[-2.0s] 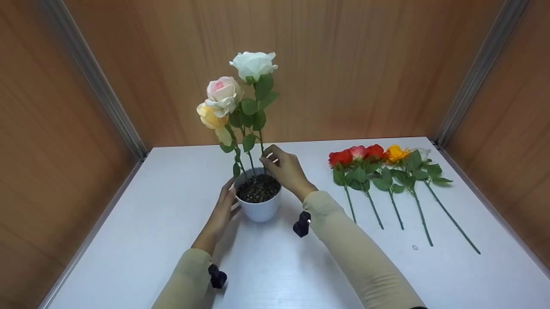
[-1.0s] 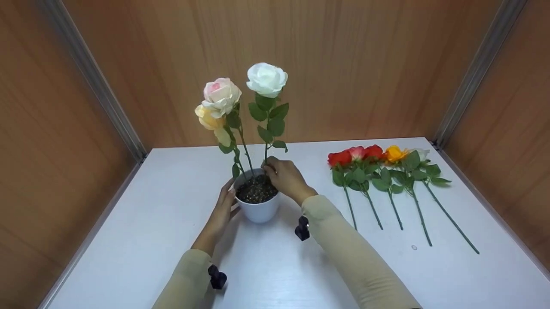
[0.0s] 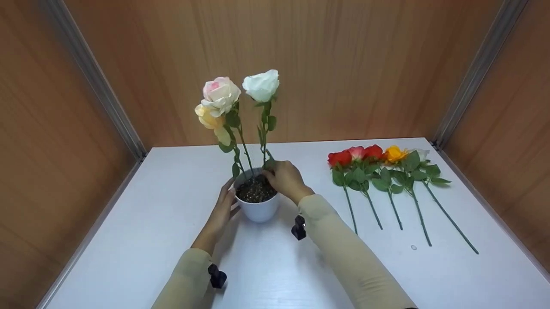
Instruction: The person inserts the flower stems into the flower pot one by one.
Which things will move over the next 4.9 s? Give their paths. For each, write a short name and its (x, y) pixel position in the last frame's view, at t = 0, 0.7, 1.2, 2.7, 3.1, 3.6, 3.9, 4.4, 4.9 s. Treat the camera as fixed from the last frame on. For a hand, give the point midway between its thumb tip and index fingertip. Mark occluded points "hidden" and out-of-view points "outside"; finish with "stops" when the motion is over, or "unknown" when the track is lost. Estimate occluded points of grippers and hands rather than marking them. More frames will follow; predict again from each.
long-stemmed red rose: (345, 184) (345, 184) (345, 184) (345, 184) (345, 184) (345, 184) (345, 184) (341, 187) (332, 187)
right hand: (259, 172) (257, 173) (257, 172) (274, 172) (291, 175) (316, 182) (334, 195) (347, 215) (344, 220)

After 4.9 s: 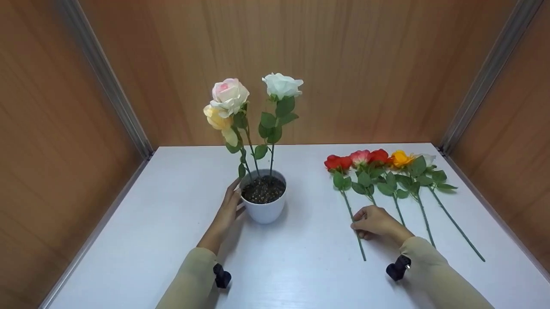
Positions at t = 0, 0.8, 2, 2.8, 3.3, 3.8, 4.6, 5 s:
long-stemmed red rose: (342, 189) (331, 168) (315, 134) (308, 109) (309, 101) (293, 119) (259, 120) (257, 123)
right hand: (348, 223) (332, 207) (304, 178) (293, 158) (287, 154) (272, 161) (249, 164) (248, 167)

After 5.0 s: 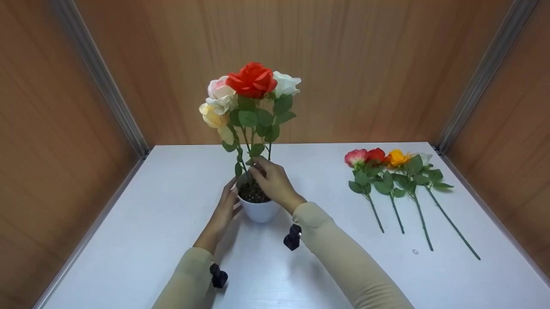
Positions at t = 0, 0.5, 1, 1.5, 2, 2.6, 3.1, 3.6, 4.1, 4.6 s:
long-stemmed red rose: (253, 122) (247, 127) (250, 130) (246, 131) (238, 135) (239, 135) stops
right hand: (244, 166) (243, 172) (241, 177) (241, 179) (241, 180) (239, 180) (238, 180) (241, 177) (249, 181) (266, 183)

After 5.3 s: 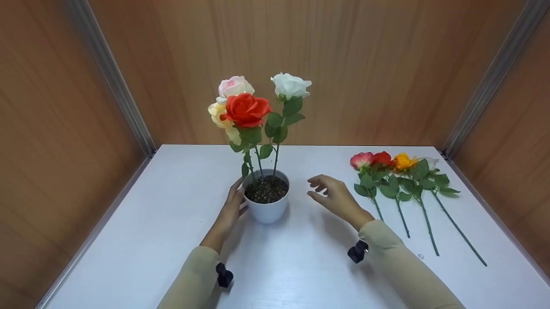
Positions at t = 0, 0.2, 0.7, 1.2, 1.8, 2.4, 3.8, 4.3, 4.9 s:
coral pink rose: (368, 183) (368, 183) (368, 183) (368, 183) (366, 185) (363, 175) (325, 143) (320, 135) (305, 126)
right hand: (303, 188) (318, 189) (362, 192) (378, 204) (371, 210) (365, 203) (313, 183) (305, 175) (291, 168)

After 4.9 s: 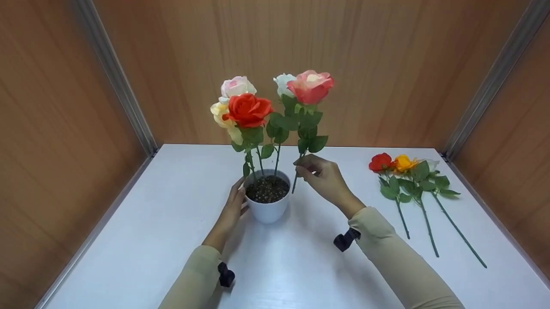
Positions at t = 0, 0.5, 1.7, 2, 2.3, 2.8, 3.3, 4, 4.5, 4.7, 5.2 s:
coral pink rose: (307, 125) (291, 132) (273, 136) (268, 139) (274, 139) (274, 139) (271, 140) (262, 161) (269, 153) stops
right hand: (292, 168) (276, 168) (263, 172) (261, 175) (264, 178) (263, 180) (263, 174) (261, 178) stops

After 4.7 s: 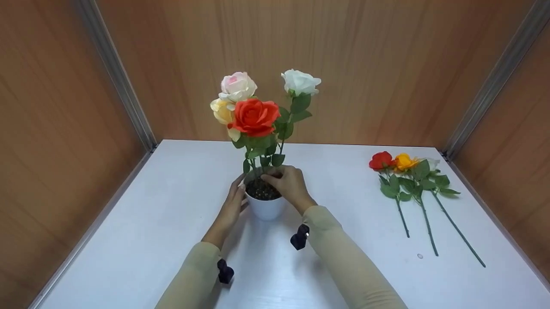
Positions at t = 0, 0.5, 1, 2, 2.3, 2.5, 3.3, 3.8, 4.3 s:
right hand: (258, 176) (259, 175) (270, 176) (324, 187) (351, 190) (371, 192) (394, 210) (391, 212) (387, 207)

